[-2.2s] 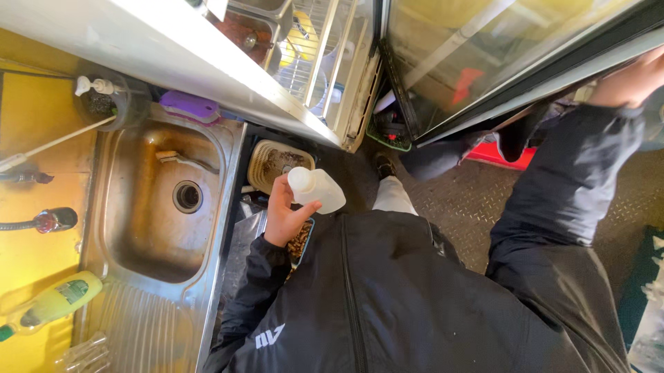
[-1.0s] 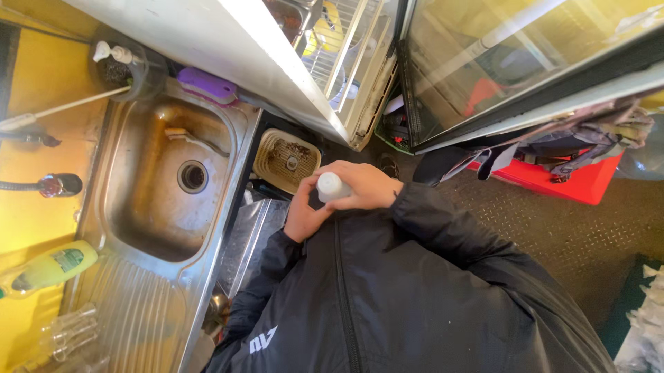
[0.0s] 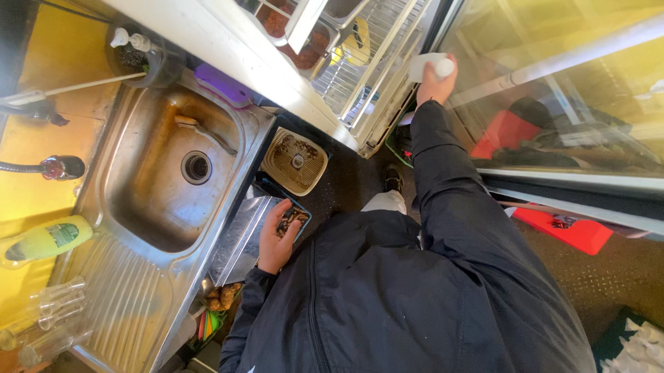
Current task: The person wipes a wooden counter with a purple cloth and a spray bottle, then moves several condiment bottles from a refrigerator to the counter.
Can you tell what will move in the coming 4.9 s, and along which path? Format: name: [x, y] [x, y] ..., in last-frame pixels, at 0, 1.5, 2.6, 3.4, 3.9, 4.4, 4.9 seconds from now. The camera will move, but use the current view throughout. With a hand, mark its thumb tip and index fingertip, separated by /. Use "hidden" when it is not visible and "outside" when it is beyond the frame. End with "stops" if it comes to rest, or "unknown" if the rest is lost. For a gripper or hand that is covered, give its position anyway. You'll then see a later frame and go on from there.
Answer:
small translucent bottle with white cap: [431, 68] outside [321, 64] [325, 74] stops
tall translucent bottle with white cap: hidden outside outside outside [309, 212] [259, 270] [264, 259]
left hand: [297, 222]/[289, 204] [289, 210]/[281, 193] [292, 206]/[288, 191] [306, 210]/[302, 190] [338, 281]/[293, 167] [213, 307]/[261, 219] [253, 299]/[290, 230]
right hand: [427, 59]/[447, 49] outside [324, 81]/[311, 33] outside [339, 257]/[302, 172] outside outside

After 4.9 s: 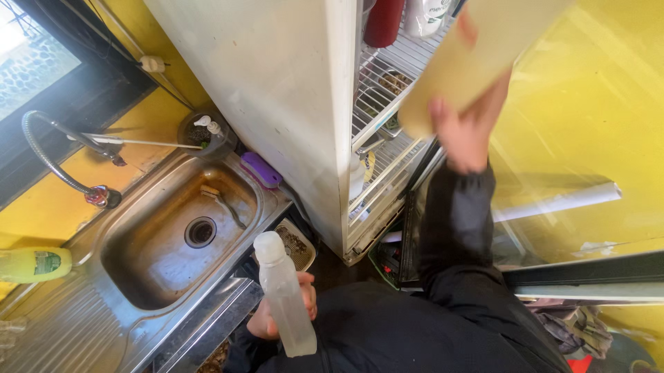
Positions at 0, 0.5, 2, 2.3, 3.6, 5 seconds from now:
tall translucent bottle with white cap: [284, 295] [286, 338] outside outside hidden hidden
pale yellow squeeze bottle: [472, 62] [285, 260] [193, 341] outside hidden hidden
red squeeze bottle: [384, 23] [384, 23] [492, 54] [301, 307] outside hidden
left hand: [267, 329]/[308, 278] [291, 330]/[302, 302] outside/[209, 354] outside outside unknown
right hand: [430, 104]/[484, 53] [315, 296]/[303, 226] [523, 56]/[537, 35] [317, 341]/[287, 272] outside unknown

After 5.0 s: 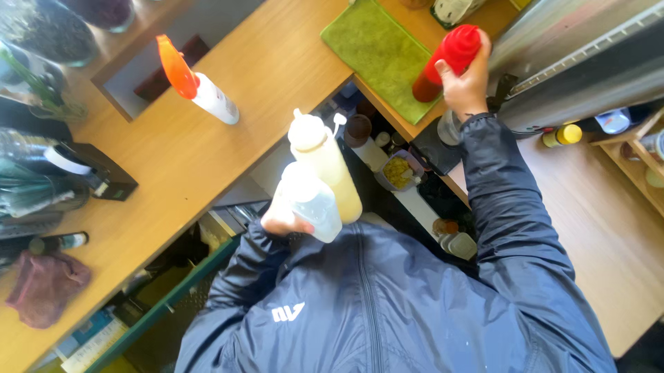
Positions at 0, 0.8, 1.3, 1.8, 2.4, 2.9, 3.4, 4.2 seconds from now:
tall translucent bottle with white cap: [310, 202] [470, 13] outside outside outside outside hidden hidden
pale yellow squeeze bottle: [326, 168] [485, 16] outside outside outside outside hidden hidden
red squeeze bottle: [446, 62] [468, 5] [468, 5] [468, 5] [468, 5] [468, 5] hidden hidden
left hand: [312, 230]/[316, 179] [387, 168]/[411, 136] [366, 32]/[354, 9] [370, 31]/outside [356, 95]/[364, 94] [384, 157]/[390, 174] outside outside
right hand: [439, 63]/[473, 29] [415, 152]/[417, 112] [389, 77]/[416, 47] [392, 52]/[423, 27] [379, 84]/[419, 61] [371, 172]/[395, 151] outside outside

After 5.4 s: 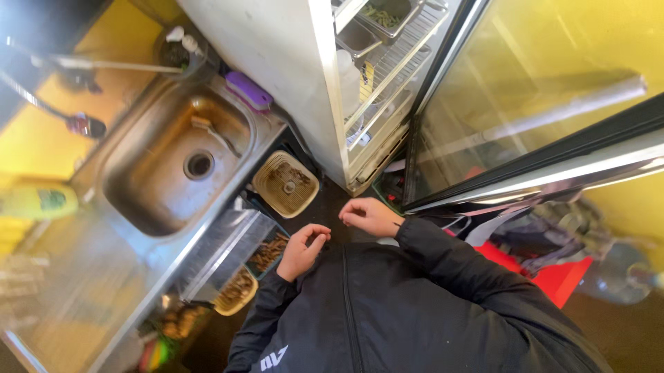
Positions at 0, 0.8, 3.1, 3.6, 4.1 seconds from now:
white bottle covered with clear plastic: hidden hidden [201, 251] [93, 273] [89, 271]
left hand: [323, 236]/[327, 233] [281, 194]/[286, 190] [227, 241]/[199, 244] [114, 256]/[75, 282] [141, 254]/[100, 271]
right hand: [346, 219]/[343, 220] outside unknown

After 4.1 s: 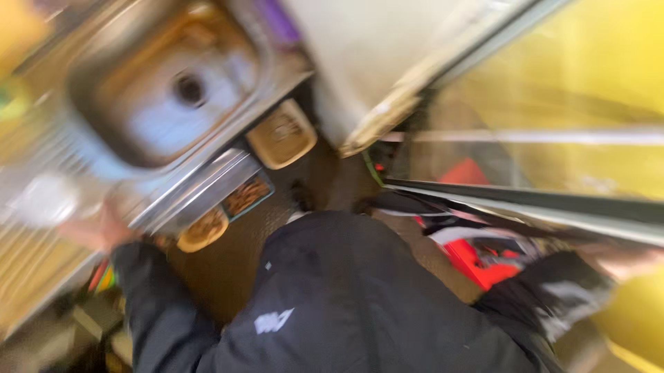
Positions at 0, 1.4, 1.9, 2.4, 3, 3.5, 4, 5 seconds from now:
white bottle covered with clear plastic: [48, 201] [66, 200] [66, 200] [66, 200] hidden hidden hidden hidden
glass refrigerator door: hidden [486, 2] outside outside hidden hidden hidden [449, 129]
left hand: [116, 192]/[64, 204] [434, 189]/[424, 168] [408, 147]/[402, 117] [357, 227]/[337, 211] [333, 372]/[318, 365] outside outside outside

